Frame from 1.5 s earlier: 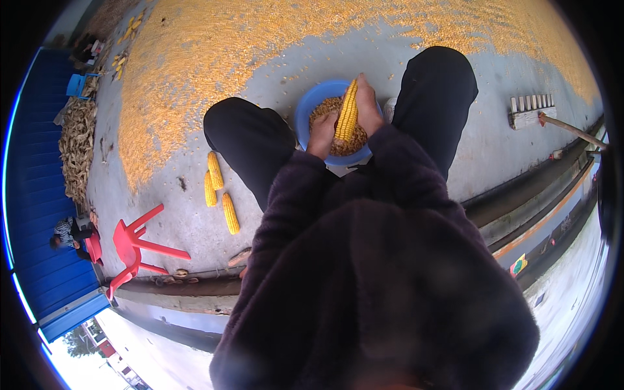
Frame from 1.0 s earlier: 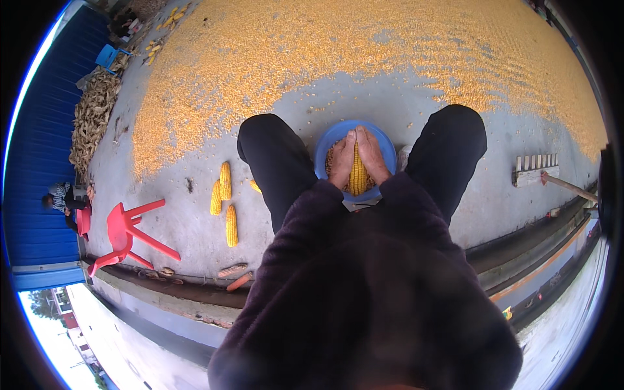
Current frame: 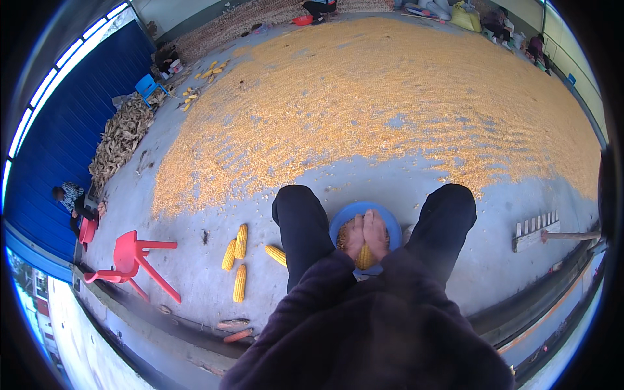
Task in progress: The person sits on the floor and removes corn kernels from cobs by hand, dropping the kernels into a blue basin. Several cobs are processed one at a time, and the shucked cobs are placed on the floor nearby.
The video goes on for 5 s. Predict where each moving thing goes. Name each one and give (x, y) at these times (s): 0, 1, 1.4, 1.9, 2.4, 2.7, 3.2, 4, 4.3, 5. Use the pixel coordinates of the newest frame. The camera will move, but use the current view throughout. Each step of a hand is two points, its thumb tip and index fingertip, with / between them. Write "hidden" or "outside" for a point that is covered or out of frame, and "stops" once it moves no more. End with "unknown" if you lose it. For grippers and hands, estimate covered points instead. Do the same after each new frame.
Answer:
yellow ear of corn: (365, 249) (366, 249) (366, 250) (368, 243) (375, 238) (369, 241) (370, 241) (369, 242) (378, 237) (375, 238)
left hand: (360, 217)/(365, 222) (363, 216)/(367, 222) (362, 221)/(366, 223) (359, 219)/(369, 222) (370, 219)/(377, 225) (363, 220)/(372, 224) (363, 219)/(373, 223) (352, 221)/(362, 222) (369, 221)/(376, 231) (368, 222)/(374, 229)
right hand: (370, 212)/(368, 217) (372, 211)/(371, 217) (368, 214)/(371, 219) (370, 209)/(370, 215) (385, 203)/(380, 210) (371, 208)/(376, 210) (366, 211)/(378, 207) (366, 210)/(372, 208) (385, 204)/(388, 206) (382, 205)/(383, 206)

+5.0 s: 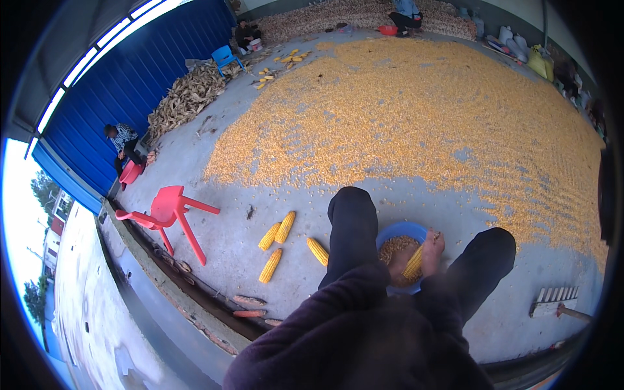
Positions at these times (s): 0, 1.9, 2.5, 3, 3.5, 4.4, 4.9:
yellow ear of corn: (415, 260) (408, 267) (409, 269) (403, 257) (396, 257) (394, 266) (385, 267)
left hand: (414, 243)/(417, 251) (412, 235)/(418, 241) (414, 236)/(422, 241) (407, 233)/(410, 231) (399, 245)/(401, 240) (399, 239)/(404, 247) (392, 245)/(396, 255)
right hand: (430, 230)/(431, 232) (421, 232)/(416, 240) (423, 232)/(418, 238) (418, 224)/(414, 229) (407, 222)/(407, 225) (401, 277)/(402, 275) (396, 272)/(398, 272)

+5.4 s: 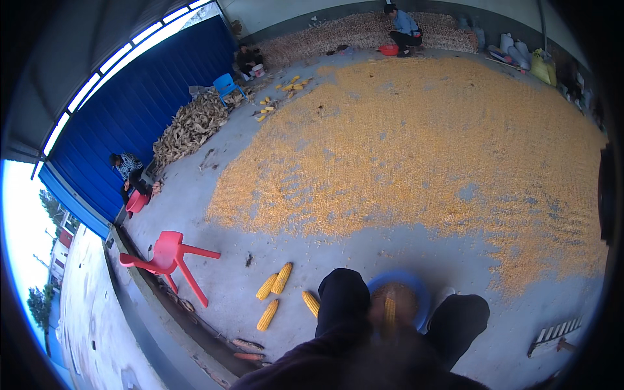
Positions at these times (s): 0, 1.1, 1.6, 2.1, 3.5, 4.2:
right hand: (404, 300)/(404, 301) (393, 291)/(394, 294) (395, 289)/(392, 295) (400, 287)/(397, 294) (395, 289)/(397, 293) (403, 286)/(400, 292)

